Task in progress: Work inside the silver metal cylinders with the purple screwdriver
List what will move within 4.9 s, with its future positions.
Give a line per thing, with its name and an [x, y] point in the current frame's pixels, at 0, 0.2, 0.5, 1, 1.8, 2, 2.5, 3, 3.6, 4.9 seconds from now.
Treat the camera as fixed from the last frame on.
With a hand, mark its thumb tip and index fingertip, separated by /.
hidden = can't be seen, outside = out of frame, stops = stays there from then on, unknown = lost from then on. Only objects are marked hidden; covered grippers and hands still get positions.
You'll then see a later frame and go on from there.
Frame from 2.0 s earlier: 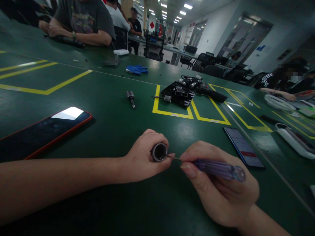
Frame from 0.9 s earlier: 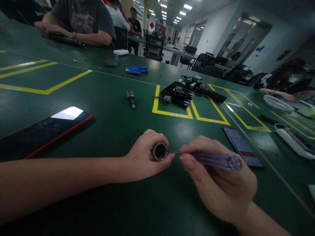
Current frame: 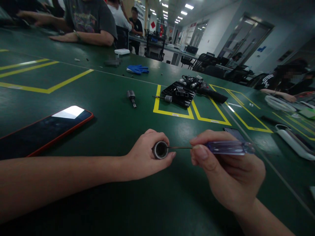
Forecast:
purple-handled screwdriver: [216, 147] [210, 154] [210, 154] [207, 155] [208, 153] [202, 151] [209, 146] [203, 154] [274, 143] outside
left hand: [172, 154]/[167, 152] [173, 156]/[167, 151] [172, 155]/[165, 152] [173, 156]/[166, 152] [172, 155]/[166, 153] [172, 155]/[166, 152] [171, 155]/[166, 151] [172, 157]/[166, 152] [175, 156]/[167, 149] [171, 101]/[168, 94]
right hand: [193, 152]/[192, 149] [186, 159]/[185, 154] [186, 160]/[184, 154] [185, 159]/[184, 154] [187, 158]/[186, 153] [184, 157]/[183, 152] [189, 150]/[188, 147] [183, 159]/[183, 155] [226, 146]/[229, 141] outside/[314, 98]

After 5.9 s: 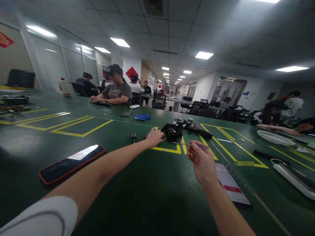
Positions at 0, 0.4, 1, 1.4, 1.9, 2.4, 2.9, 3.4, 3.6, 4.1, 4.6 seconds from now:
purple-handled screwdriver: [195, 145] [195, 148] [166, 159] [158, 164] [159, 164] [158, 166] [160, 164] [161, 164] [162, 159] [163, 157] [159, 164]
silver metal cylinder with long shank: [158, 143] [158, 145] [151, 165] [153, 170] [153, 172] [153, 172] [153, 171] [153, 175] [154, 177] [154, 174] [153, 174]
right hand: [194, 142]/[191, 138] [194, 144]/[189, 142] [162, 160]/[160, 158] [154, 167]/[151, 164] [154, 167]/[151, 164] [152, 169]/[150, 165] [155, 167]/[152, 164] [155, 165]/[153, 165] [158, 161]/[157, 162] [160, 158]/[159, 159] [152, 167]/[152, 165]

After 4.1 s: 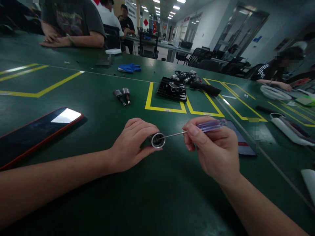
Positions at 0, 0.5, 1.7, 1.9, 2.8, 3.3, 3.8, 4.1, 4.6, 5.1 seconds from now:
purple-handled screwdriver: [198, 128] [197, 148] [166, 121] [160, 120] [187, 122] [183, 120] [183, 117] [187, 123] [174, 112] [169, 110]
silver metal cylinder with long shank: [157, 140] [157, 141] [148, 144] [147, 144] [149, 145] [152, 148] [152, 144] [152, 143] [149, 140] [146, 140]
left hand: [158, 146]/[159, 135] [159, 148]/[159, 135] [151, 158]/[150, 142] [151, 157]/[150, 141] [152, 155]/[152, 139] [155, 157]/[155, 143] [154, 152]/[154, 139] [154, 151]/[154, 138] [153, 149]/[150, 136] [150, 150]/[148, 136]
right hand: [188, 131]/[186, 133] [176, 154]/[175, 151] [134, 131]/[142, 137] [133, 130]/[145, 142] [169, 128]/[165, 133] [170, 121]/[169, 130] [177, 114]/[175, 122] [172, 127]/[172, 129] [145, 123]/[155, 135] [138, 121]/[148, 135]

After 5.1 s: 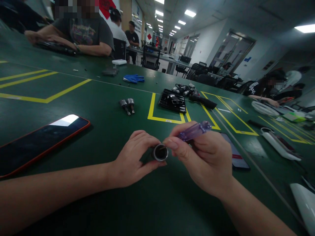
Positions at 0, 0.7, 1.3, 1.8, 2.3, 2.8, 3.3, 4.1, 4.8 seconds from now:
purple-handled screwdriver: [186, 135] [198, 150] [202, 152] [206, 156] [199, 150] [194, 145] [190, 143] [193, 138] [182, 130]
silver metal cylinder with long shank: [160, 152] [161, 155] [162, 156] [163, 156] [162, 156] [164, 158] [163, 155] [163, 153] [158, 153]
right hand: [166, 142]/[170, 151] [179, 155]/[180, 157] [183, 158]/[183, 157] [185, 160]/[186, 156] [189, 151]/[187, 152] [192, 141]/[189, 146] [191, 135]/[187, 143] [172, 147]/[173, 151] [161, 140]/[154, 138]

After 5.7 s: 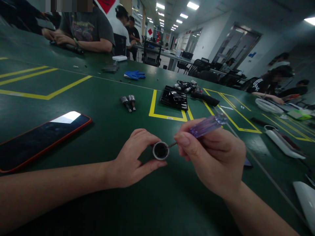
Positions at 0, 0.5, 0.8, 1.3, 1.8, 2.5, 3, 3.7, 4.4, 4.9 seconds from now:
purple-handled screwdriver: [196, 132] [203, 153] [202, 151] [206, 146] [199, 144] [189, 138] [205, 159] [200, 151] [192, 148] [192, 145]
right hand: [176, 139]/[176, 146] [181, 160]/[180, 159] [188, 152]/[187, 154] [198, 146]/[195, 147] [177, 149]/[177, 151] [162, 145]/[167, 153] [176, 161]/[178, 164] [178, 153]/[178, 156] [173, 151]/[172, 153] [169, 150]/[171, 152]

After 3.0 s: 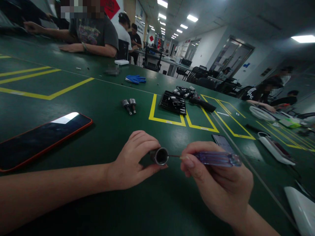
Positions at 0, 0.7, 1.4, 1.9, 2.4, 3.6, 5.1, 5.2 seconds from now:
purple-handled screwdriver: [204, 158] [199, 152] [192, 150] [193, 147] [193, 145] [189, 139] [197, 142] [198, 144]
right hand: [180, 160]/[182, 162] [181, 154]/[181, 156] [176, 152]/[175, 154] [173, 150]/[175, 153] [171, 149]/[173, 154] [170, 144]/[174, 150] [177, 147]/[178, 152] [177, 148]/[178, 153]

